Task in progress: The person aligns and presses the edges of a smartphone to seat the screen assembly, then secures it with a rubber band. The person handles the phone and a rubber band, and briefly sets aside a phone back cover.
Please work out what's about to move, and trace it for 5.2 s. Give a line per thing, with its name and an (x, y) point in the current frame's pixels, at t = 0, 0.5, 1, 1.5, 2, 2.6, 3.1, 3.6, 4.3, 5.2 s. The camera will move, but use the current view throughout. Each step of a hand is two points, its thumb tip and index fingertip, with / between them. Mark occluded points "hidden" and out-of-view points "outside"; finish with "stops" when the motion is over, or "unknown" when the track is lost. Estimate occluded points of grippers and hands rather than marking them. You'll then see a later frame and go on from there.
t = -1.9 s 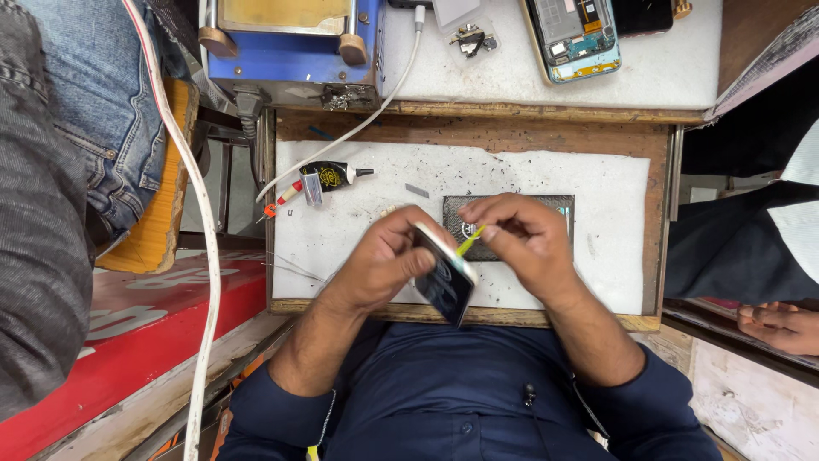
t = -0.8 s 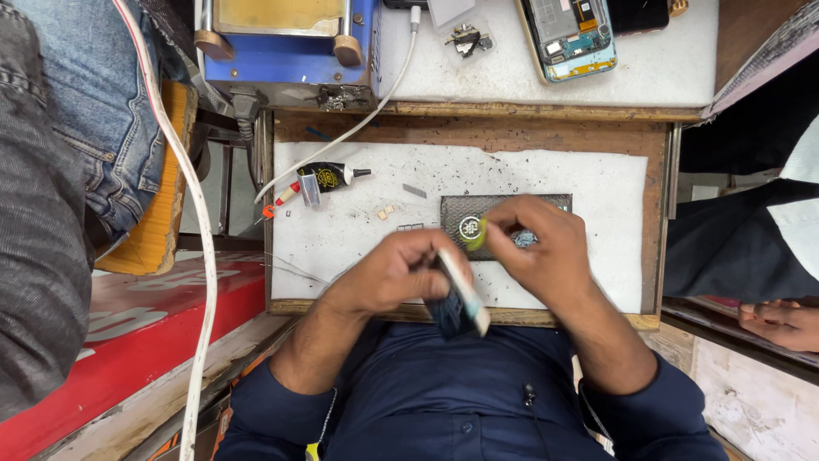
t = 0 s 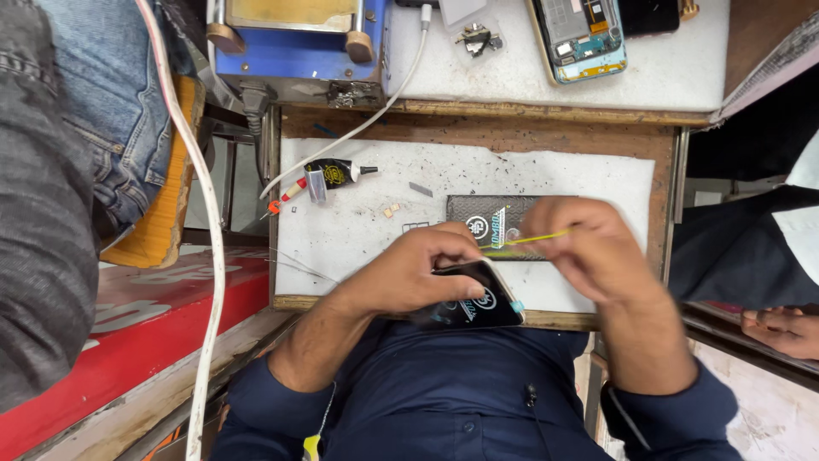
smartphone with printed screen film: (468, 300) (461, 222) (467, 237) (474, 242) (470, 232) (480, 237) (482, 237) (480, 232) (488, 236) (486, 238)
yellow-green rubber band: (525, 241) (518, 216) (483, 212) (490, 205) (493, 181) (504, 191) (502, 193) (497, 185) (499, 189) (501, 193)
left hand: (475, 295)/(481, 275) (455, 219)/(449, 202) (477, 215)/(470, 201) (469, 215)/(480, 194) (417, 217)/(488, 244) (425, 225)/(498, 254) (426, 230)/(499, 244) (424, 230)/(500, 239) (429, 235)/(507, 247) (432, 239)/(507, 250)
right hand: (537, 238)/(527, 233) (687, 185)/(649, 191) (517, 242)/(529, 233) (516, 217)/(516, 179) (512, 237)/(530, 162) (528, 242)/(534, 173) (535, 233)/(546, 171) (527, 225)/(560, 149) (506, 190)/(531, 156) (527, 175)/(532, 154)

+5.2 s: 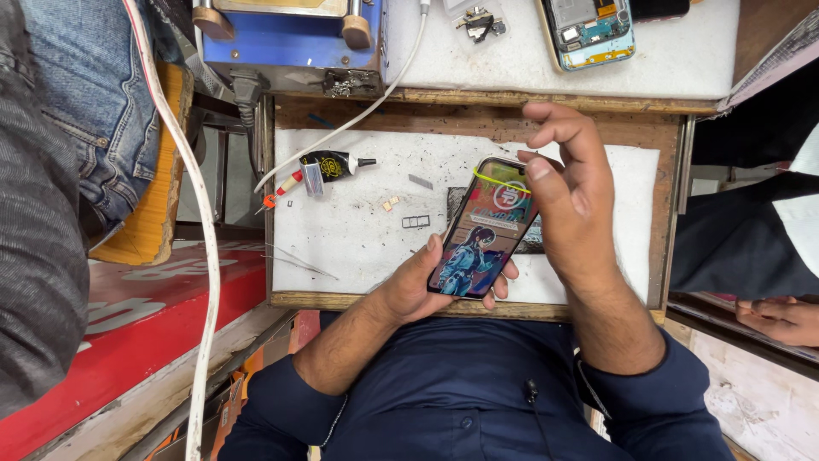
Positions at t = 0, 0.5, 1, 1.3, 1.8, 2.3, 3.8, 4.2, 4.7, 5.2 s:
smartphone with printed screen film: (486, 229) (480, 216) (488, 222) (500, 221) (527, 203) (530, 249) (502, 225) (483, 177) (474, 176) (474, 176)
yellow-green rubber band: (502, 183) (493, 166) (506, 173) (530, 177) (566, 157) (547, 189) (517, 177) (494, 129) (483, 129) (484, 130)
left hand: (431, 231)/(507, 241) (417, 226)/(495, 228) (430, 233)/(502, 230) (479, 267)/(494, 223) (475, 279)/(474, 228) (495, 311)/(499, 268) (461, 250)/(469, 211) (440, 186)/(459, 166) (433, 178)/(454, 160) (436, 182)/(456, 160)
right hand: (529, 165)/(534, 143) (469, 271)/(530, 172) (511, 231)/(500, 186) (510, 232)/(512, 182) (540, 217)/(542, 168) (549, 249)/(519, 190) (501, 261)/(524, 189) (512, 193)/(490, 161) (501, 198)/(478, 164) (484, 226)/(474, 167)

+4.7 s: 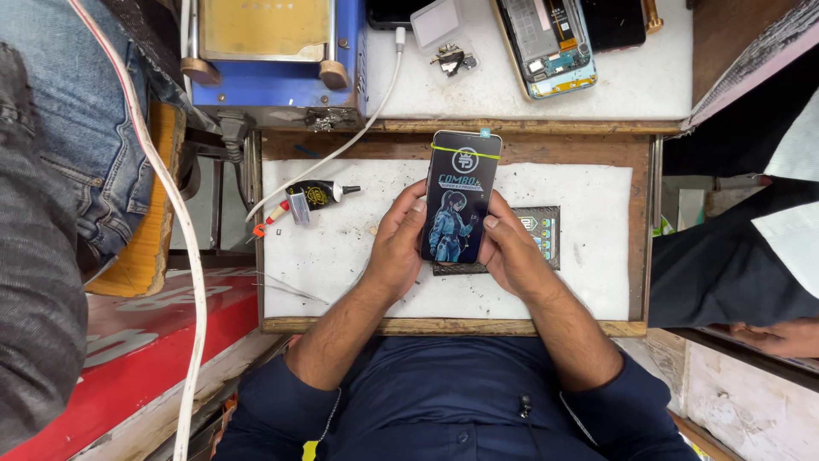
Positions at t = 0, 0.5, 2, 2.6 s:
left hand: (420, 201)/(440, 183) (423, 204)/(441, 183) (451, 242)/(439, 177) (442, 248)/(436, 178)
right hand: (486, 218)/(463, 185) (471, 246)/(459, 189) (476, 251)/(466, 188) (473, 244)/(466, 191)

